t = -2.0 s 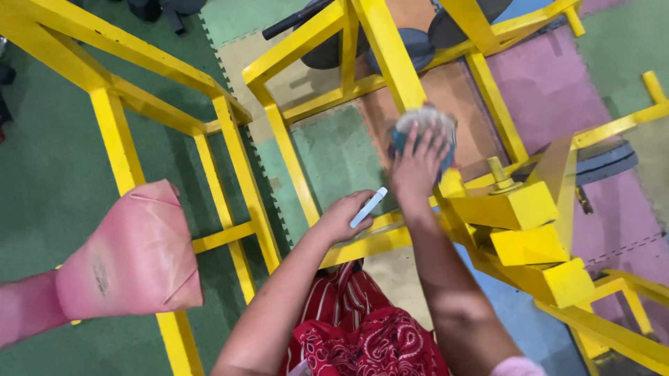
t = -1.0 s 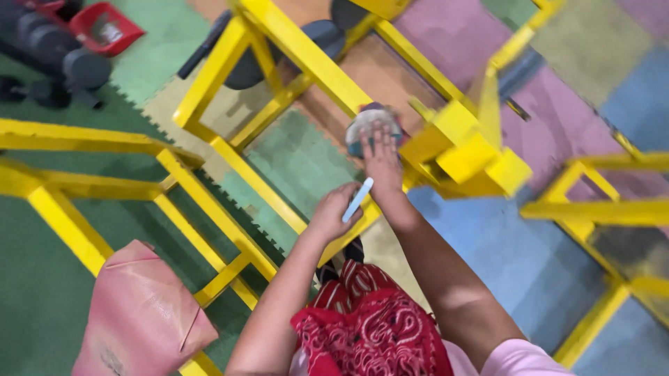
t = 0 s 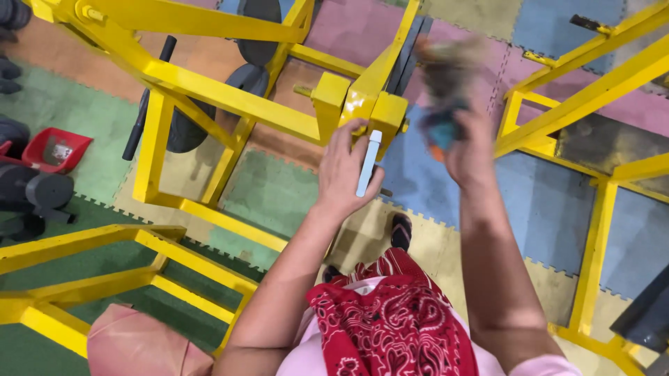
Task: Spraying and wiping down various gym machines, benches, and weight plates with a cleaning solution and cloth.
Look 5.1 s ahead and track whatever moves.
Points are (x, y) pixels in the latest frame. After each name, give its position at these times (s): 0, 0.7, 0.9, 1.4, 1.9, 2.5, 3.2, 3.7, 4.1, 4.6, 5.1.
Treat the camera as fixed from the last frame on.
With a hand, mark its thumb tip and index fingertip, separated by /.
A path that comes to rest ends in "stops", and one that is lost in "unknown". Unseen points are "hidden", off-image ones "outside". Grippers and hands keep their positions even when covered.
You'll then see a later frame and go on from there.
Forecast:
spray bottle with light blue trigger head: (368, 165) (386, 150) (390, 146) (392, 144) (391, 170) (409, 145) (390, 115) (386, 101) (379, 106) (384, 92) (405, 65)
multicolored patchwork cleaning cloth: (447, 94) (368, 86) (368, 79) (361, 102) (386, 121) (406, 106) (345, 92) (358, 81) (352, 88) (396, 84) (416, 46)
left hand: (377, 170)/(374, 146) (394, 155)/(386, 100) (400, 152)/(389, 99) (403, 150)/(393, 99) (404, 174)/(388, 124) (421, 147)/(406, 141) (392, 113)/(374, 93) (389, 100)/(374, 83) (384, 110)/(363, 92) (388, 101)/(366, 87) (415, 80)/(404, 53)
right hand: (460, 114)/(447, 102) (372, 77)/(359, 73) (371, 70)/(365, 64) (372, 97)/(363, 86) (386, 108)/(377, 117) (423, 100)/(406, 112) (345, 80)/(344, 85) (358, 87)/(362, 76) (358, 93)/(355, 83) (404, 79)/(390, 81) (432, 39)/(415, 46)

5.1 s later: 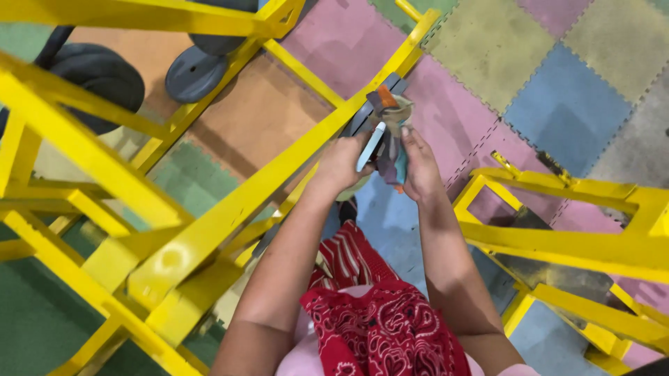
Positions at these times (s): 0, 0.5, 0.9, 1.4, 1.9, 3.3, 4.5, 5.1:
spray bottle with light blue trigger head: (369, 148) (326, 140) (322, 136) (326, 140) (326, 140) (332, 139) (334, 133) (340, 143)
multicolored patchwork cleaning cloth: (389, 131) (316, 181) (338, 133) (337, 139) (343, 132) (353, 152) (363, 123) (344, 149)
left hand: (373, 170)/(372, 133) (330, 151)/(332, 120) (323, 148)/(324, 115) (324, 152)/(324, 124) (323, 150)/(330, 125) (326, 148)/(340, 124) (339, 138)/(346, 114) (340, 150)/(349, 125)
right hand: (408, 132)/(390, 127) (316, 183)/(324, 160) (337, 137)/(345, 124) (330, 150)/(348, 135) (333, 143)/(359, 126) (360, 148)/(349, 152) (366, 123)/(379, 118) (339, 162)/(339, 143)

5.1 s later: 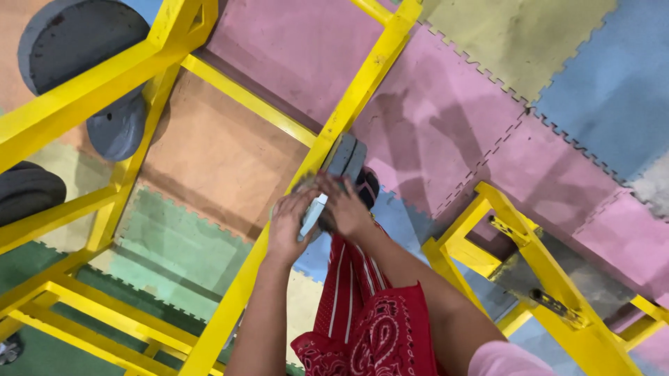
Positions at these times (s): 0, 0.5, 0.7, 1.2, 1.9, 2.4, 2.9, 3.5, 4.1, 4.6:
spray bottle with light blue trigger head: (311, 216) (327, 184) (337, 170) (309, 168) (325, 176) (327, 178) (337, 187) (357, 223) (376, 247) (486, 299)
multicolored patchwork cleaning cloth: (322, 194) (349, 157) (362, 152) (365, 91) (353, 108) (358, 56) (361, 142) (376, 209) (418, 237) (570, 374)
left hand: (314, 223)/(317, 192) (334, 189)/(335, 155) (331, 178)/(340, 149) (317, 167)/(310, 141) (326, 181)/(326, 152) (332, 182)/(331, 152) (341, 191)/(340, 161) (349, 234)/(351, 219) (380, 256)/(388, 244) (469, 301)/(511, 302)
right hand: (321, 213)/(315, 189) (365, 168)/(354, 160) (377, 158)/(365, 153) (365, 114)/(362, 91) (363, 120)/(361, 98) (360, 54)/(364, 40) (384, 140)/(368, 145) (403, 214)/(385, 200) (430, 248)/(424, 231) (531, 354)/outside

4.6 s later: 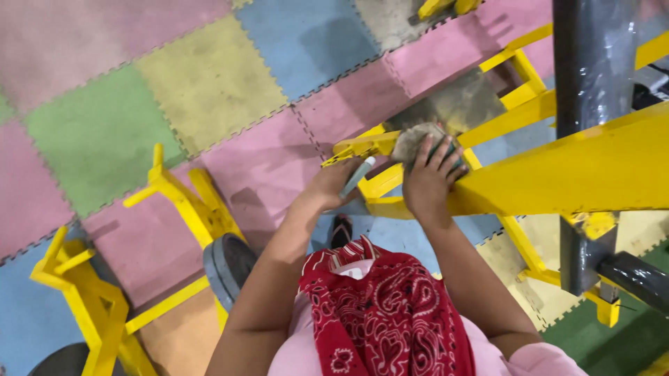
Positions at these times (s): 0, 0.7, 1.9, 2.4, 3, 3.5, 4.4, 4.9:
spray bottle with light blue trigger head: (356, 178) (380, 158) (332, 139) (315, 141) (316, 158) (315, 162) (338, 151) (348, 147)
multicolored patchwork cleaning cloth: (422, 146) (416, 124) (426, 184) (385, 200) (347, 206) (343, 201) (377, 216) (392, 224)
left hand: (353, 190)/(364, 162) (378, 175)/(390, 148) (325, 144)/(346, 137) (311, 147)/(330, 135) (314, 162)/(328, 154) (311, 166)/(327, 158) (334, 152)/(349, 154) (337, 149)/(362, 151)
right hand: (406, 164)/(428, 139) (410, 124)/(416, 128) (400, 173)/(416, 161) (364, 178)/(382, 182) (336, 193)/(346, 189) (335, 193)/(345, 191) (366, 206)/(370, 211) (396, 234)/(405, 234)

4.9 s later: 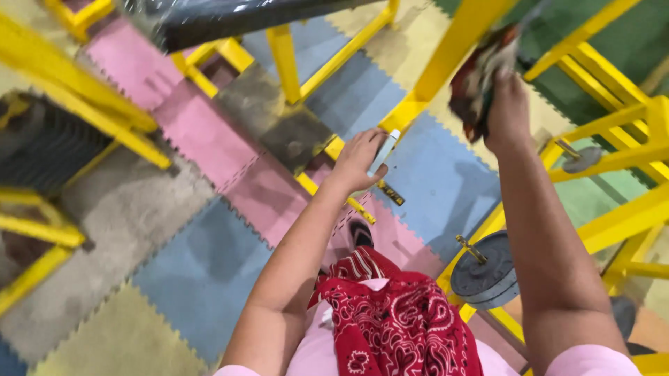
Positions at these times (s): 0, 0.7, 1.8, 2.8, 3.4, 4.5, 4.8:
spray bottle with light blue trigger head: (382, 155) (370, 141) (368, 149) (365, 144) (350, 133) (321, 172) (319, 180)
multicolored patchwork cleaning cloth: (481, 81) (454, 52) hidden (463, 38) (391, 107) (347, 175) (337, 199)
left hand: (385, 167)/(386, 138) (383, 151)/(386, 129) (363, 160)/(379, 143) (361, 153)/(384, 130) (349, 144)/(363, 126) (310, 174)/(322, 171) (307, 177)/(321, 186)
right hand: (503, 70)/(491, 65) (443, 64)/(504, 22) outside (439, 54)/(462, 28) (378, 106)/(379, 102) (358, 191)/(353, 177) (335, 220)/(331, 203)

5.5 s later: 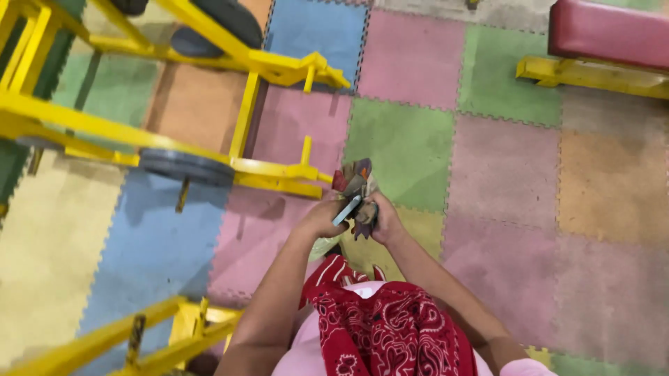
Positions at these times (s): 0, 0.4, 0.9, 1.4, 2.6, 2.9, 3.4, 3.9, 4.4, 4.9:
spray bottle with light blue trigger head: (344, 213) (343, 164) (341, 112) (457, 130) (260, 145) (209, 155) (185, 172) (168, 158) (155, 154) (105, 160)
multicolored patchwork cleaning cloth: (359, 193) (365, 146) (370, 87) (466, 164) (227, 134) (40, 133) (99, 165) (145, 192) (159, 195) (40, 172)
left hand: (344, 225)/(348, 209) (342, 179)/(351, 162) (342, 126)/(348, 108) (444, 126)/(459, 144) (259, 138)/(247, 149) (207, 149)/(186, 161) (183, 162)/(165, 182) (164, 145)/(153, 160) (152, 140)/(144, 162) (102, 155)/(114, 169)
right hand: (369, 193)/(360, 198) (379, 153)/(364, 146) (385, 84)/(370, 85) (463, 183)/(467, 168) (206, 126)/(217, 140) (19, 116)/(30, 151) (88, 160)/(47, 178) (114, 194)/(138, 210) (128, 219)/(156, 230) outside/(33, 207)

